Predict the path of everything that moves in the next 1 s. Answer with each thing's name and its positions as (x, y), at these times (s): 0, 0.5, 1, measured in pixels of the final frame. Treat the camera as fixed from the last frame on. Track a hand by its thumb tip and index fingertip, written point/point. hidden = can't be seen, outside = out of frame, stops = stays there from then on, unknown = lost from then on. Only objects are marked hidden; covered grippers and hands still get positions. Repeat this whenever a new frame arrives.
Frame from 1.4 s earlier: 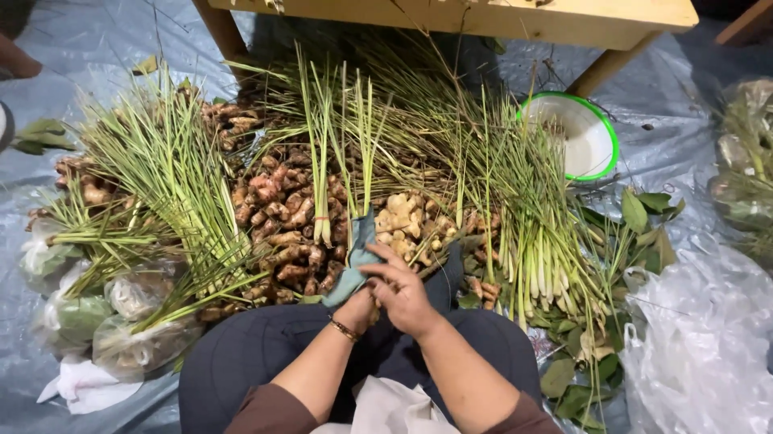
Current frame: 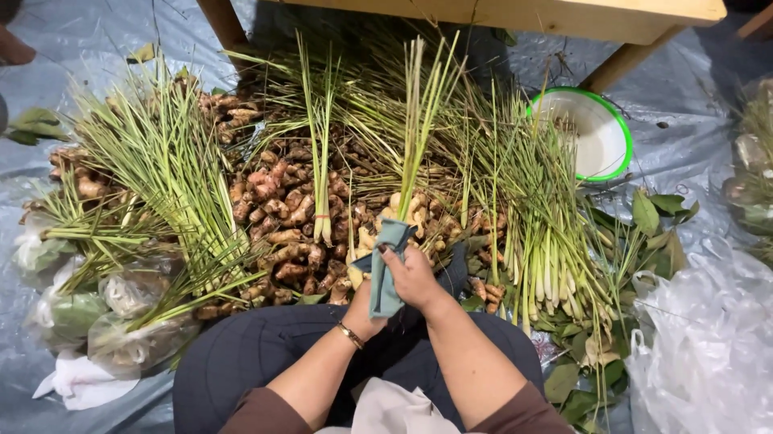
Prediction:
small bunch of lemongrass stalks: (406, 199) (458, 207) (483, 239)
blue-green cloth: (386, 263) (438, 226) (497, 218)
left hand: (400, 301)/(402, 300) (405, 322)/(397, 327) (381, 329)/(377, 323)
right hand: (380, 247)/(380, 268) (447, 213)/(437, 221) (513, 207)/(501, 200)

